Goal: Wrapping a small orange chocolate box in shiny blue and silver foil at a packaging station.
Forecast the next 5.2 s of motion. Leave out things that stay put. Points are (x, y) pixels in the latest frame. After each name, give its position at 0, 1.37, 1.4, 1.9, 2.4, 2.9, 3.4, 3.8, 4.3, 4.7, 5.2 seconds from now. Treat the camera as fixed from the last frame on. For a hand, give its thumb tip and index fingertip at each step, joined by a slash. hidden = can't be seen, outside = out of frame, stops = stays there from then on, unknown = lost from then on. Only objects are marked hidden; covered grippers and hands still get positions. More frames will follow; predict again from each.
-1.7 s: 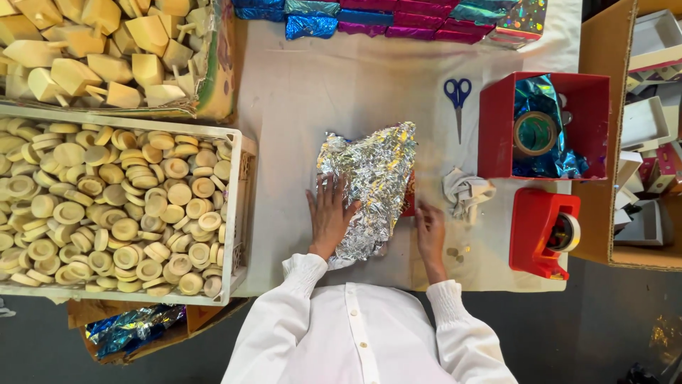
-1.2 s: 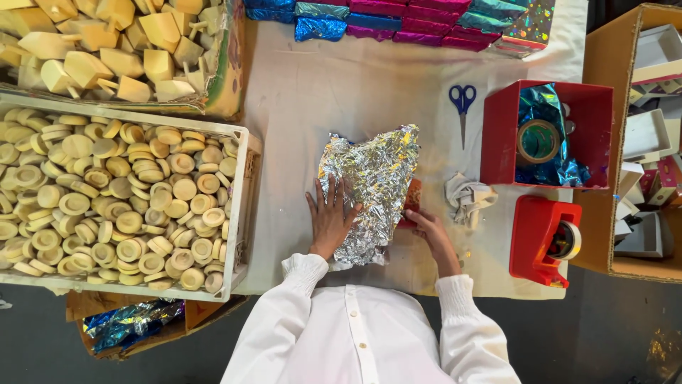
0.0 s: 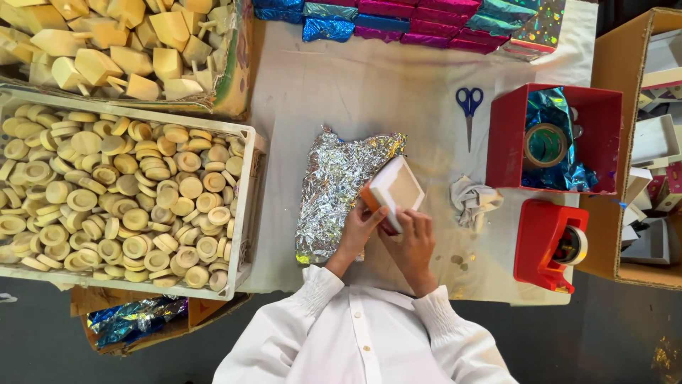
small orange chocolate box: (392, 193) (371, 205) (370, 204) (355, 194) (369, 190) (367, 186) (366, 186) (365, 178) stops
blue and silver foil sheet: (341, 194) (341, 194) (341, 194) (352, 193) (361, 192) (360, 188) (360, 188) (360, 188) (361, 183) (361, 176) (359, 174)
left hand: (384, 209)/(378, 191) (348, 208)/(349, 198) (346, 208)/(347, 198) (334, 202)/(327, 195) (347, 191)/(338, 183) (343, 187)/(334, 179) (342, 189)/(334, 182) (327, 244)/(344, 227) (348, 230)/(349, 224) (343, 212)/(342, 206) (339, 196)/(335, 195)
right hand: (383, 226)/(398, 212) (398, 201)/(401, 186) (396, 200)/(399, 185) (381, 189)/(382, 170) (396, 193)/(400, 178) (392, 191)/(396, 176) (392, 191)/(394, 178) (415, 227)/(416, 202) (400, 229)/(400, 209) (403, 207)/(401, 196) (359, 219)/(362, 198)

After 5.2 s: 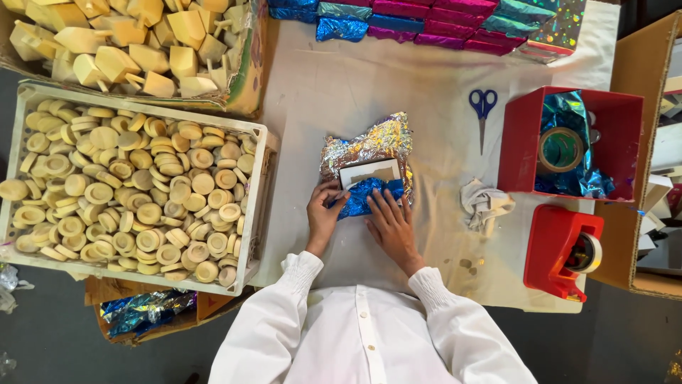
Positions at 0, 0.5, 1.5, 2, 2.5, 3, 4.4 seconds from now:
left hand: (347, 195)/(343, 193) (353, 176)/(345, 161) (348, 169)/(344, 167) (347, 142)/(347, 130) (360, 153)/(353, 142) (359, 194)/(362, 178) (363, 199)/(366, 193)
right hand: (366, 218)/(370, 197) (370, 212)/(376, 190) (374, 207)/(377, 190) (364, 204)/(367, 186) (363, 204)/(365, 186) (364, 205)/(369, 190) (380, 199)/(380, 187)

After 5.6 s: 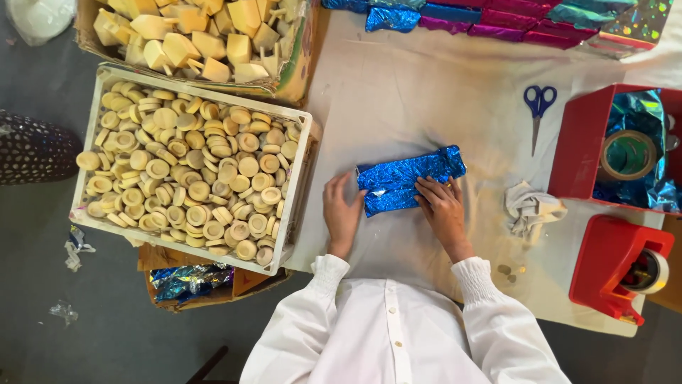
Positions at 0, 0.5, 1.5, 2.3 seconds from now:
left hand: (365, 191)/(347, 174) (407, 198)/(408, 178) (402, 196)/(407, 187) (407, 199)/(405, 189)
right hand: (416, 196)/(416, 183) (418, 197)/(422, 185) (407, 213)/(409, 194) (417, 199)/(416, 182)

